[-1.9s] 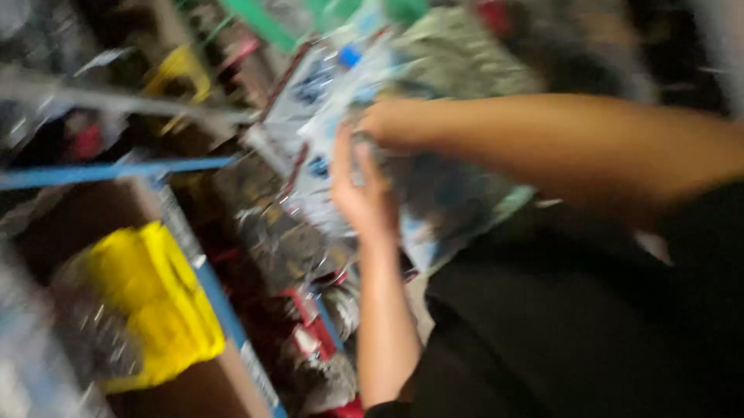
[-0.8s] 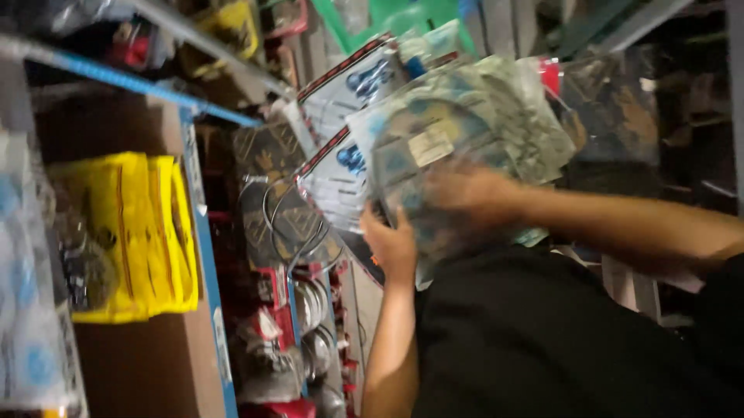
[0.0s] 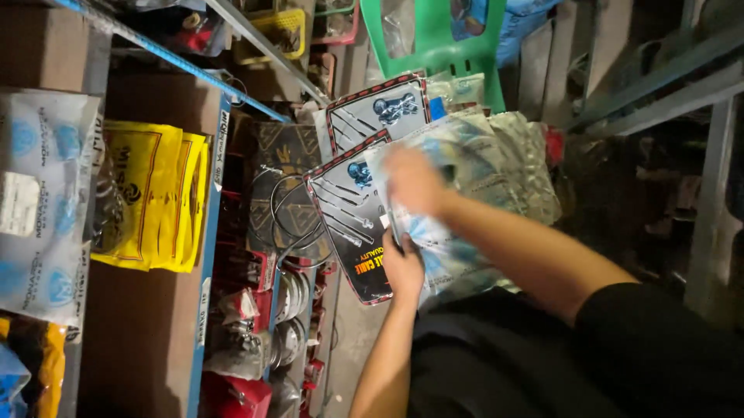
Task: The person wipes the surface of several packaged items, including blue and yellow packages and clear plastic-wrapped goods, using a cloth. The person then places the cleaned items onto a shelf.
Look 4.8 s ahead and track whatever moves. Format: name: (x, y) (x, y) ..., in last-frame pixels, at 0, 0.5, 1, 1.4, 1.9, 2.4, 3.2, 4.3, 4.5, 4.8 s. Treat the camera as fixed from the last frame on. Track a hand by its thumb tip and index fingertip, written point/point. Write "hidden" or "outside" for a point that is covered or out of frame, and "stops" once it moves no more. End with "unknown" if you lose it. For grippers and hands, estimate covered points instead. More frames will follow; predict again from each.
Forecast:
white cable bag with blue logos: (456, 203) (456, 219) (449, 211) (469, 202) (441, 221) (339, 239) (89, 286) (47, 250) (38, 237) (38, 237)
light blue cloth: (424, 192) (453, 182) (544, 269) (464, 271) (563, 232) hidden hidden hidden hidden (530, 250)
left hand: (406, 236)/(395, 227) (400, 227)/(393, 218) (395, 219)/(394, 211) (414, 228)/(408, 215) (396, 269)/(389, 244) (311, 338)/(295, 306) (185, 371)/(162, 354) (116, 314)/(80, 305) (128, 300)/(63, 303) (313, 255)/(288, 237)
right hand: (390, 185)/(385, 172) (440, 172)/(438, 155) (505, 261)/(500, 241) (429, 273)/(420, 255) (511, 231)/(514, 217) (440, 227)/(434, 209) (212, 334)/(147, 331) (127, 251)/(87, 247) (165, 244)/(111, 234) (419, 212)/(405, 199)

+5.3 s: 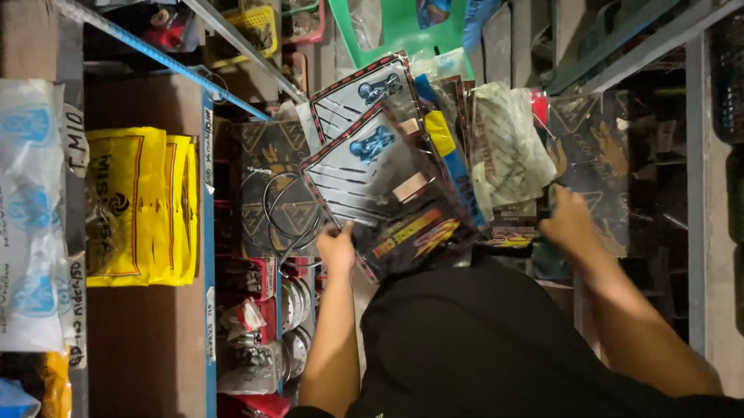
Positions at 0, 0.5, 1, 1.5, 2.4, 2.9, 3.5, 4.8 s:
light blue cloth: (551, 221) (410, 185) (382, 116) (347, 154) (421, 209) (399, 190) (410, 201) (397, 214)
black GRS motorcycle cable package: (389, 192) (440, 158) (441, 171) (437, 163) (438, 124) (414, 156) (416, 160) (494, 177)
left hand: (350, 226)/(342, 227) (394, 196)/(390, 181) (397, 207)/(383, 189) (394, 211)/(389, 187) (382, 182)/(376, 170) (393, 214)/(392, 204) (396, 210)/(392, 206) (436, 244)/(427, 227)
right hand: (544, 223)/(552, 187) (430, 188)/(440, 146) (405, 151)/(382, 127) (353, 176)/(348, 163) (428, 195)/(409, 144) (412, 219)/(396, 197) (421, 240)/(399, 212) (399, 234)/(386, 216)

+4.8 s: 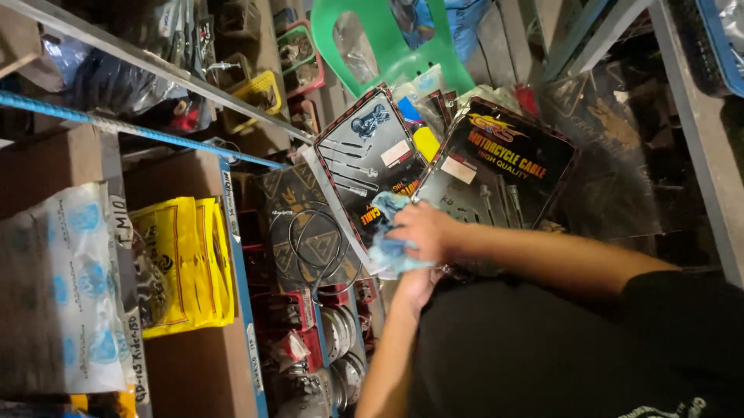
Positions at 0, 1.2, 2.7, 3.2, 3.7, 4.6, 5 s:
light blue cloth: (393, 235) (580, 59) (439, 99) (366, 204) (463, 104) (507, 142) (427, 208)
black GRS motorcycle cable package: (491, 180) (449, 180) (436, 185) (446, 174) (436, 178) stops
left hand: (444, 255)/(435, 239) (401, 258)/(385, 243) (403, 235)/(405, 233) (407, 237)/(403, 229) (400, 233)/(412, 227) (397, 228)/(405, 224) (403, 227)/(401, 223)
right hand: (404, 252)/(389, 237) (617, 54)/outside (441, 113)/(442, 99) (386, 215)/(373, 206) (455, 119)/(460, 100) (484, 156)/(490, 143) (453, 240)/(429, 221)

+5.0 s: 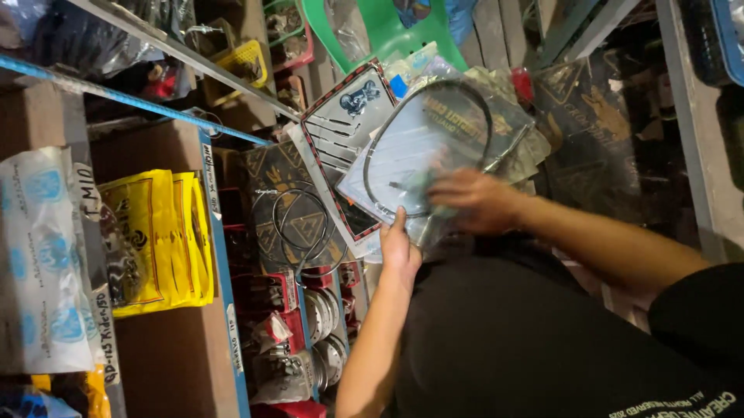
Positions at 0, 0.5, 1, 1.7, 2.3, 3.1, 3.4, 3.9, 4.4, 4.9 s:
light blue cloth: (428, 188) (559, 96) (488, 120) (381, 151) (354, 205) (377, 230) (449, 100) (425, 224) (414, 87) (438, 208)
black GRS motorcycle cable package: (436, 160) (439, 136) (437, 153) (437, 158) (427, 161) (425, 167) (422, 171) (432, 164) (430, 168) (443, 160)
left hand: (401, 207)/(399, 204) (402, 240)/(407, 207) (404, 226)/(392, 233) (404, 223)/(407, 226) (414, 231)/(399, 216) (373, 240)/(388, 232) (370, 222)/(394, 215) (428, 221)/(435, 231) (438, 228)/(433, 245) (431, 224)/(427, 234)
right hand: (451, 223)/(429, 202) (570, 100)/(569, 75) (488, 127)/(486, 101) (399, 163)/(388, 156) (375, 226)/(371, 214) (399, 259)/(383, 247) (440, 127)/(448, 104) (447, 251)/(432, 234) (419, 105)/(417, 98) (408, 199)/(416, 188)

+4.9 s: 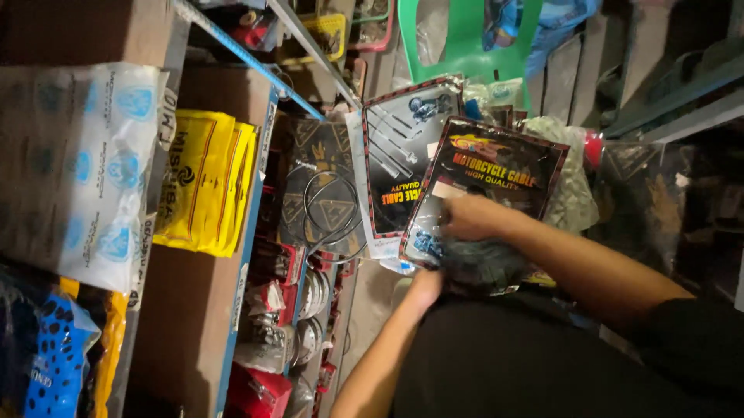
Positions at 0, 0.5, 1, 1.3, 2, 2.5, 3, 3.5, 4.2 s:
light blue cloth: (471, 250) (441, 234) (479, 156) (412, 225) (416, 225) (524, 154) (429, 194) (456, 128) (534, 173)
left hand: (457, 261)/(447, 269) (455, 263)/(450, 271) (456, 262)/(446, 266) (453, 264)/(447, 265) (420, 238)/(440, 255) (428, 244)/(440, 253) (463, 254)/(448, 253) (472, 257)/(453, 262) (432, 248)/(447, 264)
right hand: (444, 232)/(453, 223) (449, 258)/(436, 230) (477, 147)/(482, 137) (413, 242)/(404, 234) (415, 238)/(409, 232) (527, 157)/(529, 141) (430, 213)/(418, 194) (448, 141)/(456, 126) (515, 192)/(518, 174)

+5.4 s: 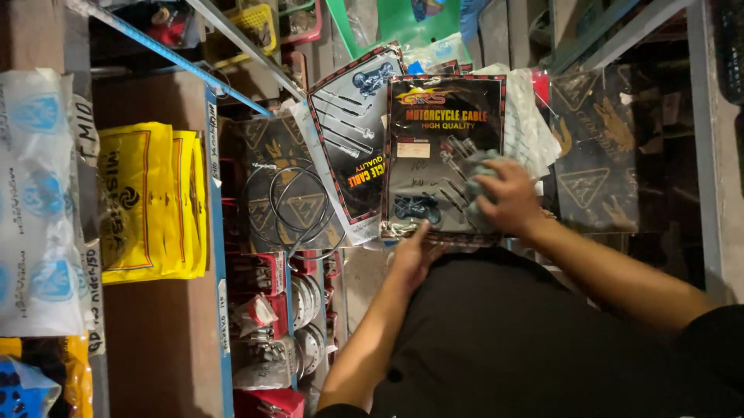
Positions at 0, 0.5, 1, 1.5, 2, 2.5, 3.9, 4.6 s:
light blue cloth: (481, 180) (455, 112) (417, 197) (393, 115) (411, 124) (396, 183) (449, 117) (449, 120)
left hand: (425, 222)/(429, 228) (435, 223)/(431, 229) (441, 222)/(434, 230) (441, 219)/(434, 222) (449, 220)/(438, 229) (434, 233)/(428, 242) (447, 233)/(439, 243) (439, 235)/(439, 239)
right hand: (478, 195)/(475, 179) (451, 120)/(449, 110) (428, 220)/(415, 210) (397, 134)/(393, 124) (411, 114)/(409, 115) (404, 202)/(395, 193) (450, 116)/(454, 103) (457, 102)/(460, 99)

